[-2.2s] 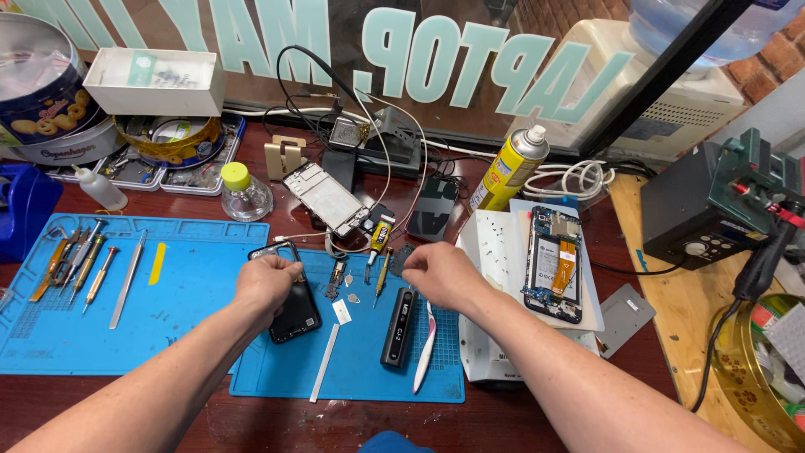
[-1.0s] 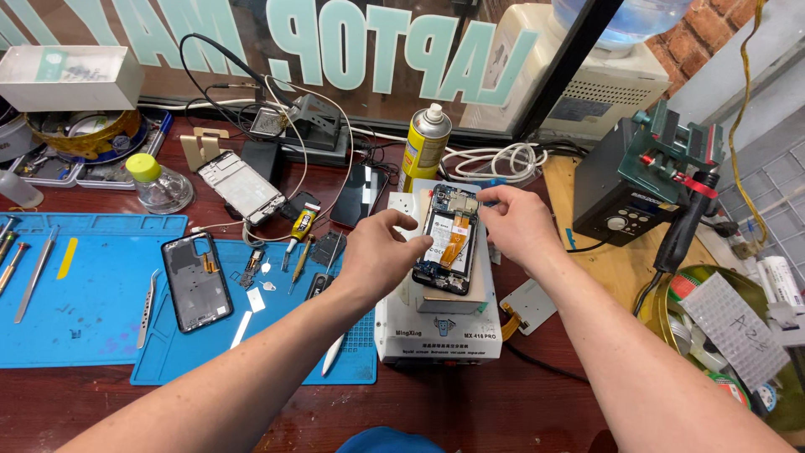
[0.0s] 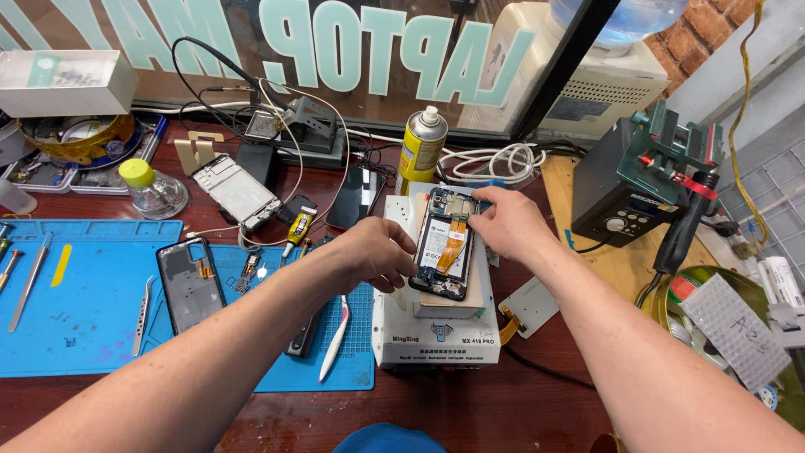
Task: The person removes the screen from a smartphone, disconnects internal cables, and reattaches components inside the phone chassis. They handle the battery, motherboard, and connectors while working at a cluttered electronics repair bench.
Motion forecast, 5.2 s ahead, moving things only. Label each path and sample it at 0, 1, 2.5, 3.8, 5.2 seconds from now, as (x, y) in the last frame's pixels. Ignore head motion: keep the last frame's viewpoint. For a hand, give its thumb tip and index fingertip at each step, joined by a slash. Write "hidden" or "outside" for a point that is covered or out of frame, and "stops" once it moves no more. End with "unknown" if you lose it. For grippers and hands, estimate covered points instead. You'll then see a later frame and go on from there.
small blue charging sub-board: (421, 274) (474, 241) (459, 277) stops
left hand: (414, 273)/(411, 256) (451, 239)/(441, 244) (284, 268)/(283, 268) (402, 209)/(406, 203) (455, 220)/(452, 179)
right hand: (472, 220)/(474, 194) (475, 215)/(471, 214) (476, 188)/(485, 202) (412, 210)/(402, 201) (468, 192)/(466, 187)

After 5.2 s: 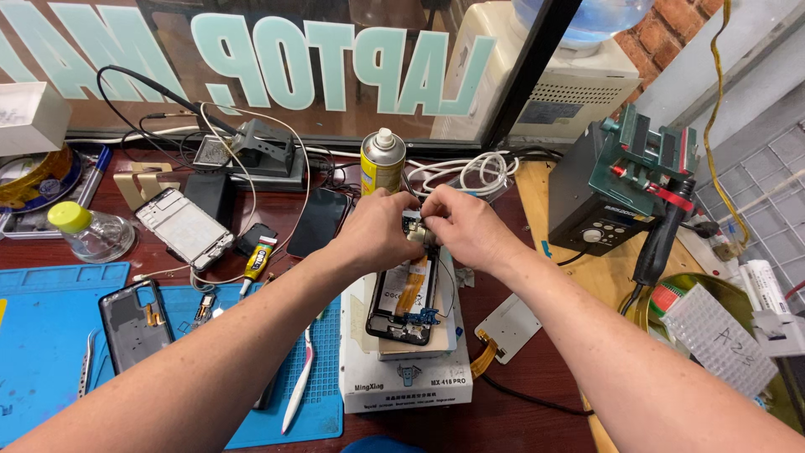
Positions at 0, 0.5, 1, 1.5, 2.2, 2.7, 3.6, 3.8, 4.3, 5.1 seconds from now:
left hand: (417, 254)/(413, 207) (418, 254)/(415, 214) (412, 251)/(421, 218) (408, 250)/(417, 214) (411, 252)/(417, 214) (411, 251)/(417, 213) (409, 248)/(416, 212) (405, 241)/(415, 209) (388, 224)/(402, 207) (392, 232)/(398, 212)
right hand: (431, 222)/(428, 215) (443, 211)/(441, 208) (430, 221)/(428, 220) (426, 215)/(428, 216) (426, 219)/(431, 217) (426, 219)/(431, 219) (426, 215)/(428, 218) (436, 202)/(431, 212) (432, 225)/(432, 222) (430, 226)/(434, 224)

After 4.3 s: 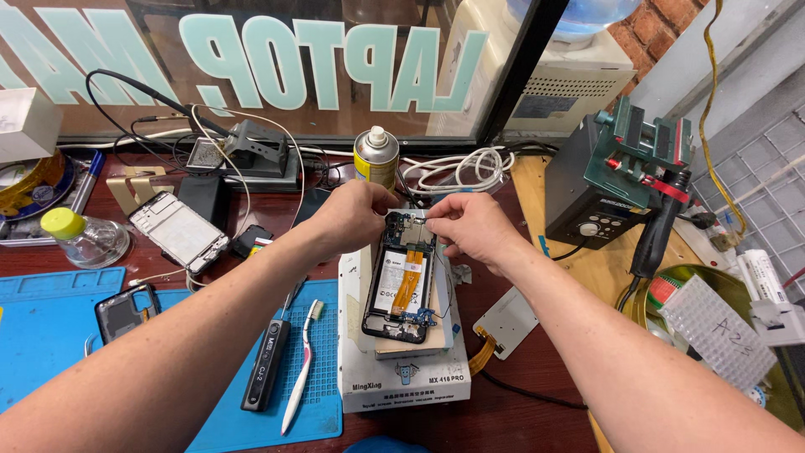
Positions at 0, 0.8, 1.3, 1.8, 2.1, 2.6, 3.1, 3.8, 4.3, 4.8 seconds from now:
opened smartphone chassis with battery and orange flex cable: (401, 277) (401, 277) (401, 277) (401, 277) (401, 277) (401, 277) (401, 277) (402, 284) (409, 287) (400, 304)
small blue charging sub-board: (419, 317) (419, 317) (419, 317) (419, 317) (419, 317) (419, 317) (419, 317) (419, 317) (419, 320) (406, 340)
left hand: (383, 226)/(397, 208) (387, 233)/(392, 213) (389, 240)/(406, 219) (382, 247)/(408, 233) (404, 254)/(409, 220) (419, 282)/(405, 260) (416, 293)/(417, 272) (394, 269)/(388, 261) (390, 313)/(393, 294) (387, 337)/(391, 311)
right hand: (427, 225)/(427, 223) (425, 226)/(429, 224) (427, 230)/(428, 216) (428, 233)/(429, 225) (427, 231)/(427, 222) (424, 236)/(432, 241) (422, 237)/(420, 229) (440, 238)/(437, 239) (433, 334)/(431, 303) (423, 354)/(426, 338)

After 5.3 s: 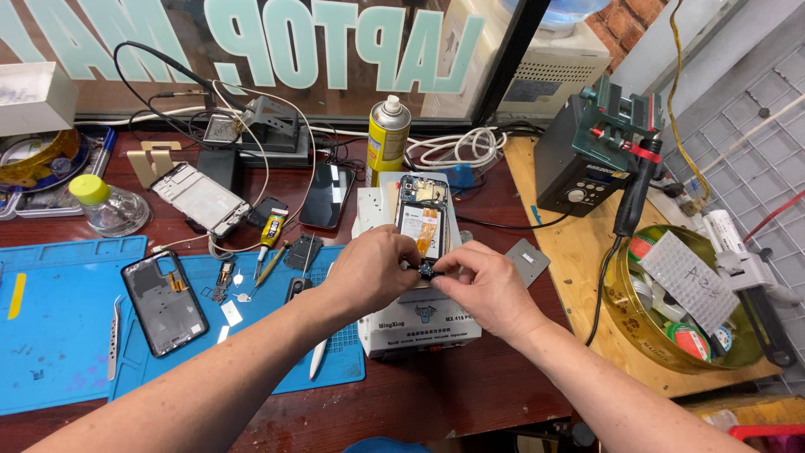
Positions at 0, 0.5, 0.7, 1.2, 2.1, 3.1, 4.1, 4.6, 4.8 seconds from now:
left hand: (414, 277)/(412, 266) (408, 277)/(408, 270) (410, 272)/(413, 267) (418, 276)/(413, 271) (420, 274)/(419, 265) (423, 268)/(414, 260) stops
right hand: (437, 285)/(438, 272) (435, 283)/(437, 276) (434, 284)/(435, 271) (451, 259)/(453, 248) (442, 267)/(442, 256) (446, 266)/(446, 261) stops

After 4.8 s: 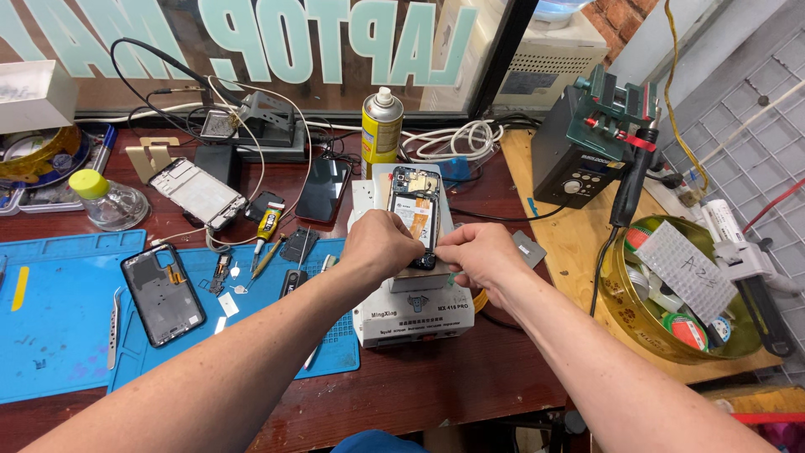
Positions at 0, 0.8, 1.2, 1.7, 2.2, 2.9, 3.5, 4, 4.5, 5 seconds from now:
right hand: (436, 251)/(438, 251) (437, 249)/(442, 248) (439, 236)/(442, 237) (440, 210)/(444, 210) (440, 198)/(445, 200) (442, 196)/(447, 197) (442, 193)/(444, 196) (438, 192)/(445, 194) (442, 192)/(444, 197) (439, 200)/(446, 199)

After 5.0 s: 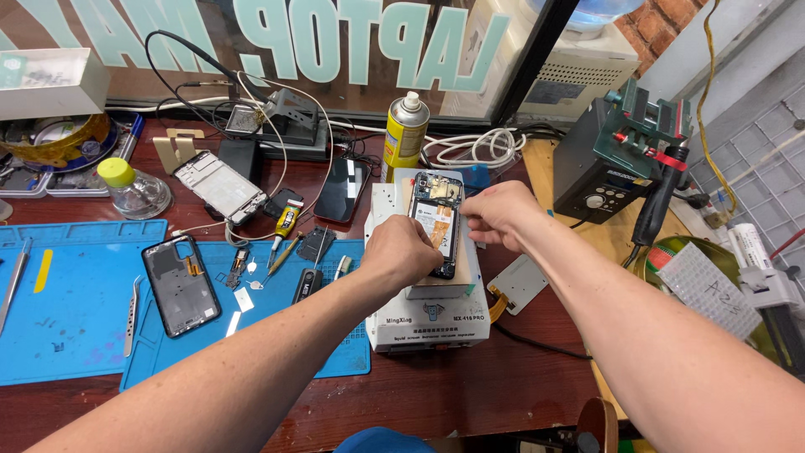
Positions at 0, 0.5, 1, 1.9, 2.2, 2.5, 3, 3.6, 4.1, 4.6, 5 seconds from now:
right hand: (461, 209)/(468, 209) (456, 258)/(464, 259) (448, 263)/(455, 265) (458, 262)/(456, 256) (459, 279)/(449, 261) (456, 278)/(450, 272) (452, 279)/(453, 259) (455, 280)/(448, 272) stops

